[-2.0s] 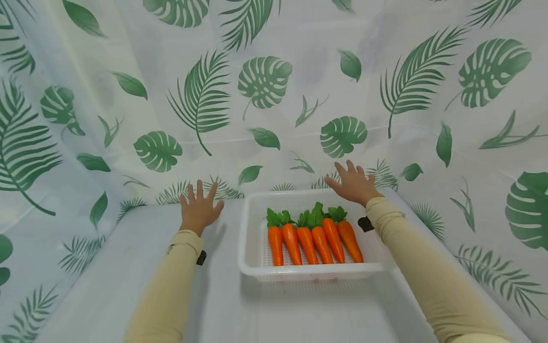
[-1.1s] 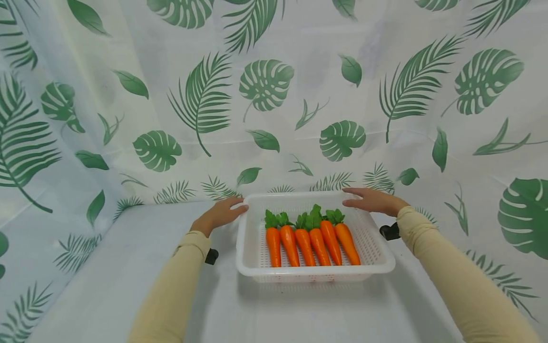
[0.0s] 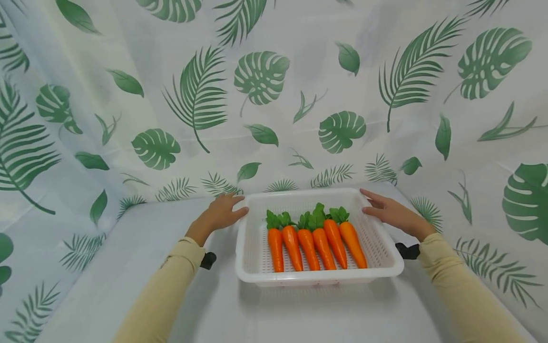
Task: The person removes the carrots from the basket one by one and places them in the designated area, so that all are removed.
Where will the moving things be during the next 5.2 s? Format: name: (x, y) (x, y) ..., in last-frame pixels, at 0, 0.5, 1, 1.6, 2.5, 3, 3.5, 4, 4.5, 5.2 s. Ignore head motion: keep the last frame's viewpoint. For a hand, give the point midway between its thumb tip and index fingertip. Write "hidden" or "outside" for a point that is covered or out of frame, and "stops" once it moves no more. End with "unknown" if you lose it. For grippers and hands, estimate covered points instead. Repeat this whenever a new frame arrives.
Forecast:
orange toy carrot: (276, 246) (276, 246) (276, 246) (276, 246) (278, 247) (277, 242) (273, 233) (263, 221) (238, 218) (220, 241)
left hand: (255, 202) (286, 187) (292, 195) (285, 221) (287, 230) (285, 227) (286, 217) (273, 202) (246, 199) (231, 222)

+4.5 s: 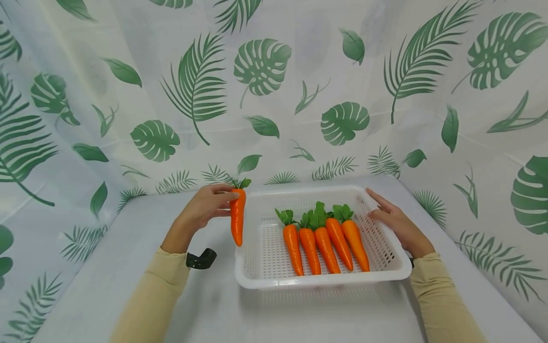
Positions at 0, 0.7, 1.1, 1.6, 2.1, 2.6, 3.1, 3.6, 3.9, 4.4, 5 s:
orange toy carrot: (237, 212) (220, 236) (225, 244) (226, 250) (226, 251) (229, 232) stops
left hand: (247, 193) (231, 216) (237, 226) (239, 230) (238, 230) (230, 216) (223, 181) (254, 173) (271, 177) (284, 186) (288, 194)

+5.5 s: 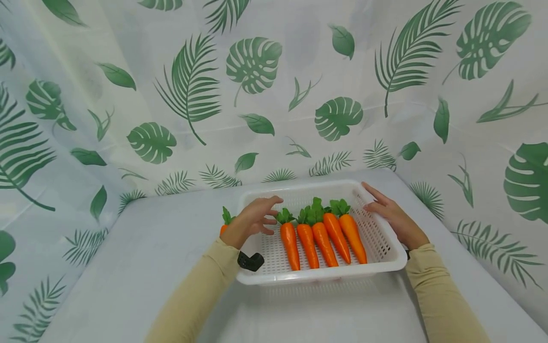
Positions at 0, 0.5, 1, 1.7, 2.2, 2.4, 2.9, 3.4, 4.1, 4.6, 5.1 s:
orange toy carrot: (289, 243) (289, 243) (289, 243) (289, 243) (291, 247) (292, 246) (287, 236) (286, 228) (283, 219) (263, 213) (244, 213)
left hand: (291, 200) (286, 211) (292, 213) (297, 216) (299, 216) (297, 218) (292, 207) (288, 199) (284, 189) (266, 187) (248, 191)

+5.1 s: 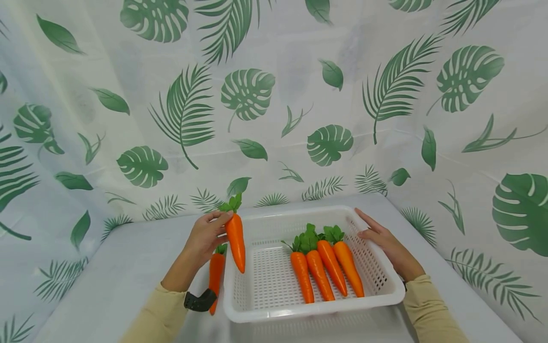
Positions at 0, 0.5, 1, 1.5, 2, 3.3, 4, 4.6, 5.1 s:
orange toy carrot: (236, 238) (215, 247) (202, 261) (201, 275) (203, 278) (208, 271) stops
left hand: (241, 214) (222, 222) (210, 238) (211, 251) (215, 252) (200, 231) (214, 188) (273, 190) (299, 209)

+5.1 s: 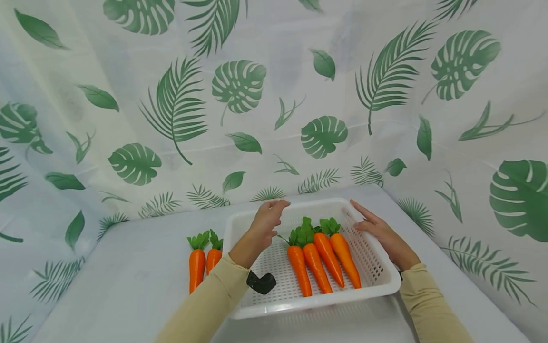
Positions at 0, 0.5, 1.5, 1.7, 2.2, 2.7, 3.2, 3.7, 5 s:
orange toy carrot: (299, 267) (299, 267) (299, 267) (299, 267) (302, 267) (303, 265) (301, 261) (287, 249) (243, 230)
left hand: (295, 203) (303, 219) (312, 241) (312, 244) (314, 244) (313, 240) (312, 234) (296, 222) (252, 207)

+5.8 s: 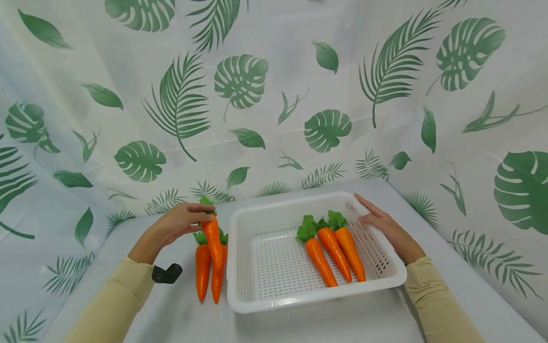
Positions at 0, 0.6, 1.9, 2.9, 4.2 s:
orange toy carrot: (212, 238) (193, 256) (192, 271) stops
left hand: (224, 213) (207, 231) (208, 245) (207, 219) (234, 185)

